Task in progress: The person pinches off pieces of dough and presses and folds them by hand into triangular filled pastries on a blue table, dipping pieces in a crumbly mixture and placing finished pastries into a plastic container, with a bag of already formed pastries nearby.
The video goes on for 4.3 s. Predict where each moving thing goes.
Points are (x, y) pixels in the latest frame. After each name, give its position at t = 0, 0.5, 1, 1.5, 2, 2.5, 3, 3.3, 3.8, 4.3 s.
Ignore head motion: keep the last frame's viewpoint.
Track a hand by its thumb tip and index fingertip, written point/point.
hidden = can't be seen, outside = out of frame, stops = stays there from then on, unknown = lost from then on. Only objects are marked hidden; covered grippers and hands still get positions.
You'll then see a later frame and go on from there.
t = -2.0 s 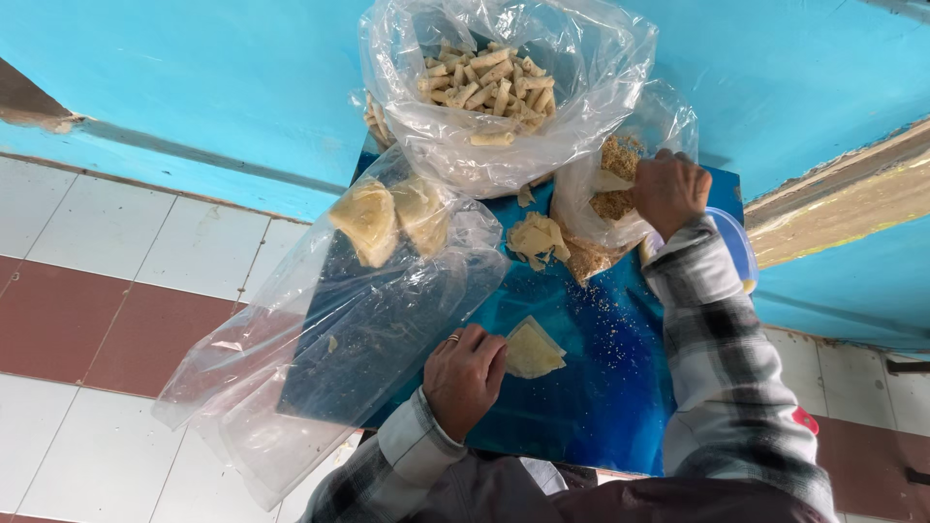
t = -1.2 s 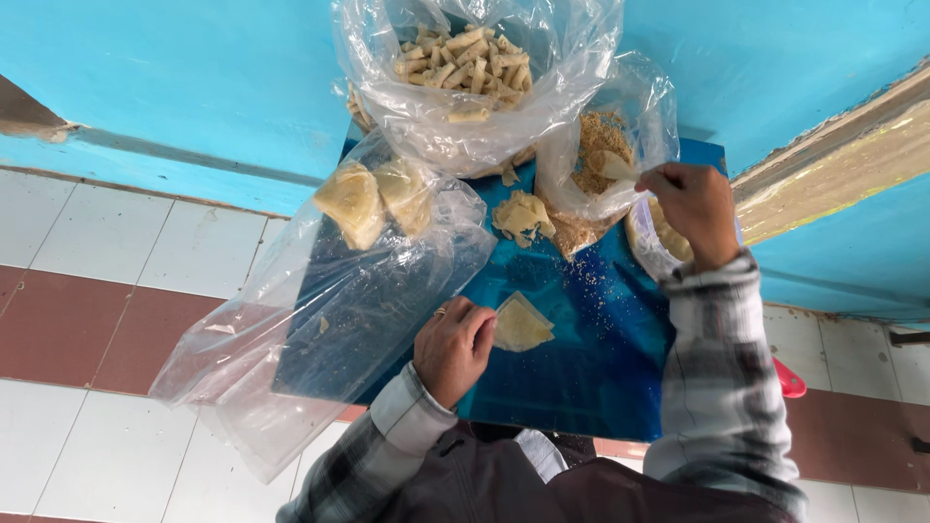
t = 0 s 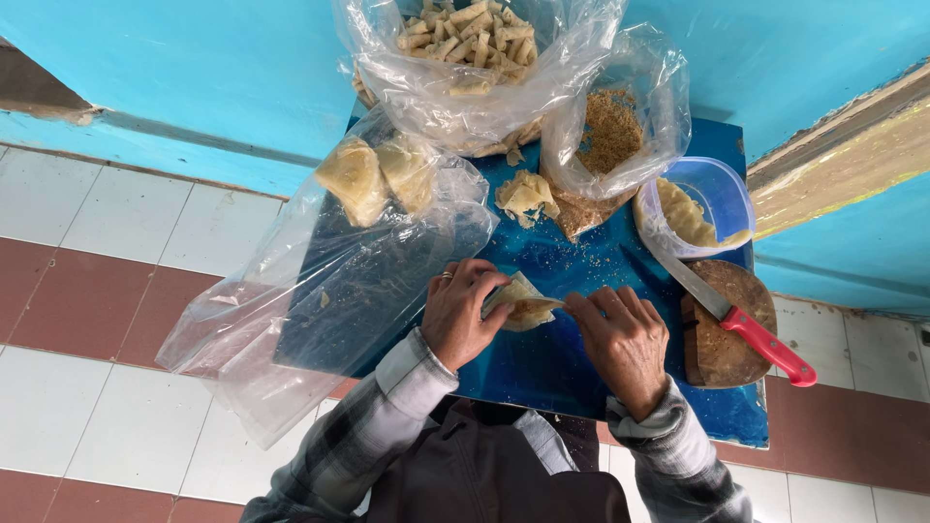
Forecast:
small pale plastic spoon: (546, 305) (546, 305) (545, 308) (576, 285) (591, 159) stops
left hand: (510, 309)/(505, 283) (520, 319)/(516, 301) (509, 325)/(508, 308) (493, 322)/(493, 309) (489, 320)/(485, 318) (495, 323)/(488, 319) (512, 330)/(510, 321) (496, 322)/(495, 304) (493, 317)/(483, 319) (508, 319)/(498, 321)
right hand: (568, 309)/(572, 301) (576, 314)/(574, 301) (578, 315)/(575, 303) (615, 291)/(615, 287) (631, 179)/(641, 144) (547, 325)/(560, 321) (541, 329)/(556, 317) (542, 329)/(555, 321) (551, 321)/(562, 317) (549, 322)/(563, 317)

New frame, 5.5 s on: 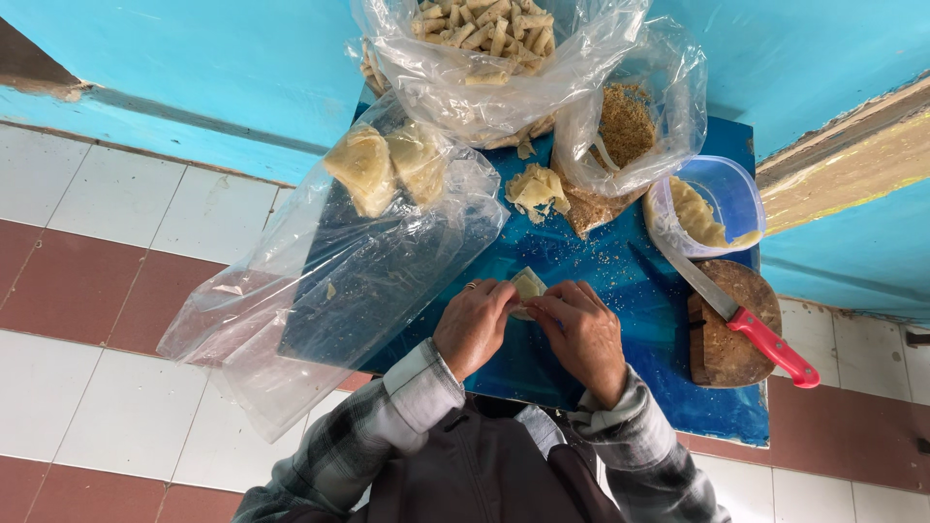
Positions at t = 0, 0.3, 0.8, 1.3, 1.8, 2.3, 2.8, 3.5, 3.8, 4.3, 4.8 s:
thin pastry wrapper: (526, 293) (523, 291) (525, 288) (526, 288) (528, 286) (528, 286) (532, 291) (531, 294) (523, 286) (527, 269) (535, 257)
left hand: (508, 309)/(510, 301) (511, 301)/(509, 294) (515, 311)/(512, 299) (513, 290)/(511, 285) (513, 305)/(513, 291) (518, 289)/(514, 282) (518, 286)/(514, 285) (517, 290)/(521, 289) (517, 304)/(520, 280) (520, 304)/(525, 256) (527, 272)/(518, 252)
right hand: (532, 314)/(530, 303) (524, 301)/(529, 292) (528, 307)/(528, 295) (532, 303)/(532, 294) (530, 286)/(534, 279) (533, 288)/(534, 279) (538, 332)/(534, 310) (544, 312)/(542, 293) (537, 294)/(538, 285) (532, 290)/(529, 263) (545, 259)/(547, 239)

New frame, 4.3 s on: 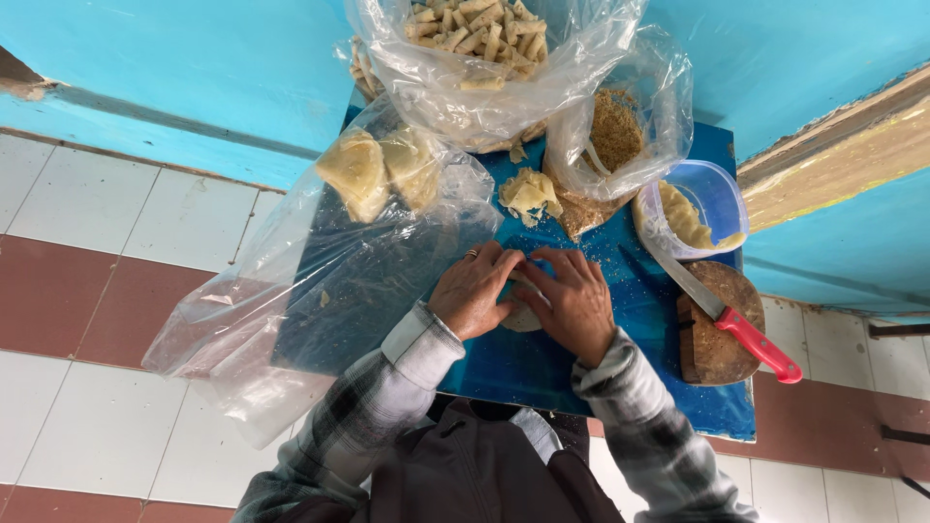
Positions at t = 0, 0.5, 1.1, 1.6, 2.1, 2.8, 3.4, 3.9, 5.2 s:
small pale plastic spoon: (594, 160) (594, 160) (594, 160) (594, 160) (600, 152) (606, 144) (570, 263) (534, 293) (613, 144)
thin pastry wrapper: (519, 272) (526, 260) (632, 183) hidden hidden hidden hidden hidden hidden
thin pastry wrapper: (522, 315) (522, 315) (539, 258) (531, 291) stops
left hand: (512, 307)/(517, 260) (519, 275)/(509, 255) (533, 306)/(537, 275) (525, 340)/(529, 316) (515, 320)/(511, 309) (508, 310)/(501, 305) (509, 295)/(510, 283) (513, 302)/(513, 271) (504, 292)/(497, 290)
right hand: (524, 293)/(522, 266) (536, 262)/(538, 242) (638, 196)/(646, 195) (643, 78)/(645, 56) (598, 129)/(604, 133) (610, 129)/(609, 129) (591, 260)/(587, 250) (572, 308)/(554, 284) (546, 297)/(555, 291)

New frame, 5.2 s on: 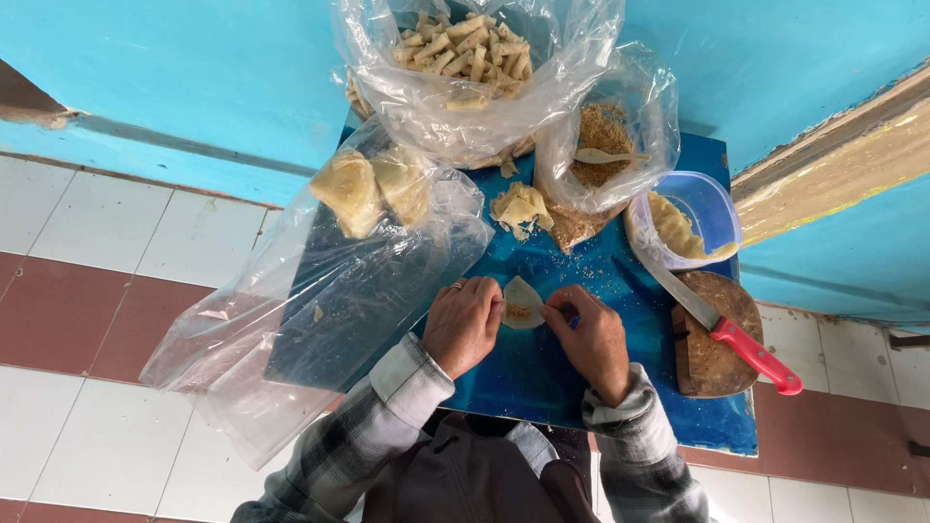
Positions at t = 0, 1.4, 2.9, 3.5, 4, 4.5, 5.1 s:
long clear plastic bag: (318, 298) (318, 298) (318, 298) (318, 298) (318, 298) (330, 300) (357, 313)
thick stack of pastry wrappers: (347, 192) (347, 192) (347, 192) (347, 192) (347, 192) (347, 192) (349, 212)
smaller stack of pastry wrappers: (403, 185) (403, 185) (403, 185) (403, 185) (403, 185) (403, 185) (406, 207)
left hand: (500, 305)/(493, 303) (510, 299)/(504, 294) (503, 300)/(509, 293) (458, 259)/(465, 251) (431, 309)/(439, 292) (235, 372)/(176, 367) (414, 488)/(423, 479)
right hand: (542, 309)/(552, 303) (521, 314)/(522, 304) (528, 297)/(527, 283) (558, 240)/(562, 222) (454, 217)/(443, 181) (472, 252)/(487, 207) (438, 388)/(421, 372)

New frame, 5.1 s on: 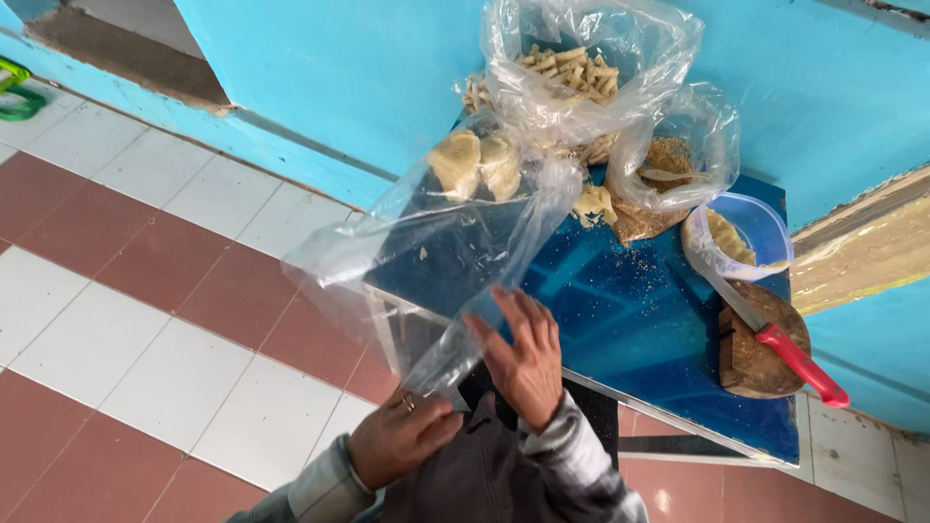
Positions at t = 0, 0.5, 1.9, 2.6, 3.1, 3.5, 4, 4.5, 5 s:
long clear plastic bag: (436, 254) (460, 267) (458, 255) (458, 255) (458, 255) (454, 255) (418, 254) (422, 245) (421, 218)
thick stack of pastry wrappers: (455, 163) (456, 165) (454, 164) (458, 163) (470, 168) (444, 229) (180, 338) (444, 232) (552, 270)
left hand: (448, 430)/(458, 420) (367, 356)/(375, 336) (467, 203)/(420, 162) (472, 145)/(478, 128) (499, 148)/(496, 125) (459, 226)/(465, 212) (164, 345)/(173, 304) (425, 232)/(450, 187) (536, 269)/(554, 221)
right hand: (488, 341)/(480, 315) (514, 407)/(503, 383) (534, 396)/(540, 374) (553, 389)/(555, 373) (549, 386)/(551, 370) (497, 347)/(497, 318) (489, 320)/(461, 276) (527, 241)/(508, 226) (493, 213)/(490, 206)

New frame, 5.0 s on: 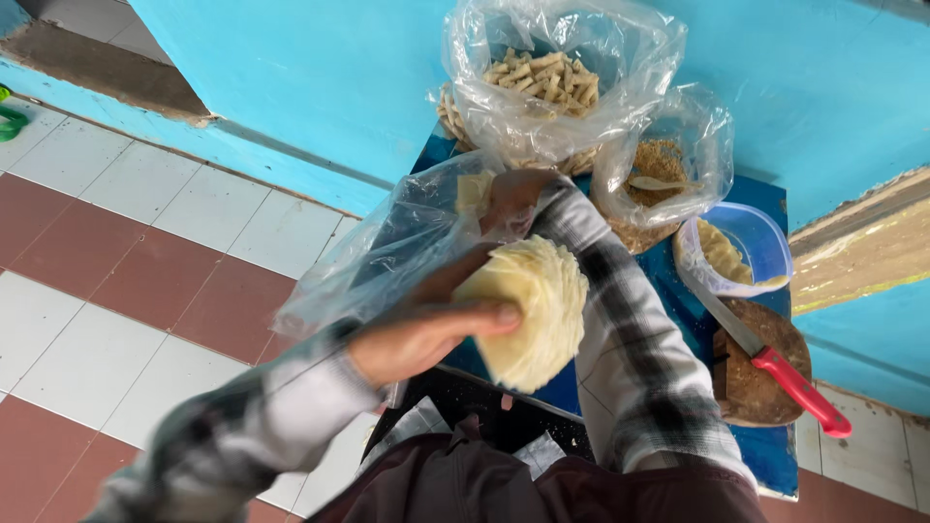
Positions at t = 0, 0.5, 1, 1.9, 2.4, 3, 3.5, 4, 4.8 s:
thick stack of pastry wrappers: (526, 312) (441, 240) (530, 231) (532, 221) (517, 229) stops
thin bunch of pastry wrappers: hidden hidden hidden hidden hidden (514, 219) (516, 210) (545, 206) (583, 338)
left hand: (506, 317)/(530, 255) (420, 229)/(441, 218) (541, 227)/(537, 209) (534, 251)/(505, 210) (527, 242)/(518, 214) (511, 236)/(499, 208) (516, 227)/(491, 195) (513, 226)/(493, 202) (568, 332)/(579, 290)
right hand: (474, 233)/(473, 223) (527, 230)/(536, 241) (527, 210)/(540, 199) (541, 238)/(548, 210) (551, 230)/(556, 199) (521, 202)/(526, 189) (521, 187)/(526, 177) (560, 184)/(562, 162) (605, 362)/(613, 348)

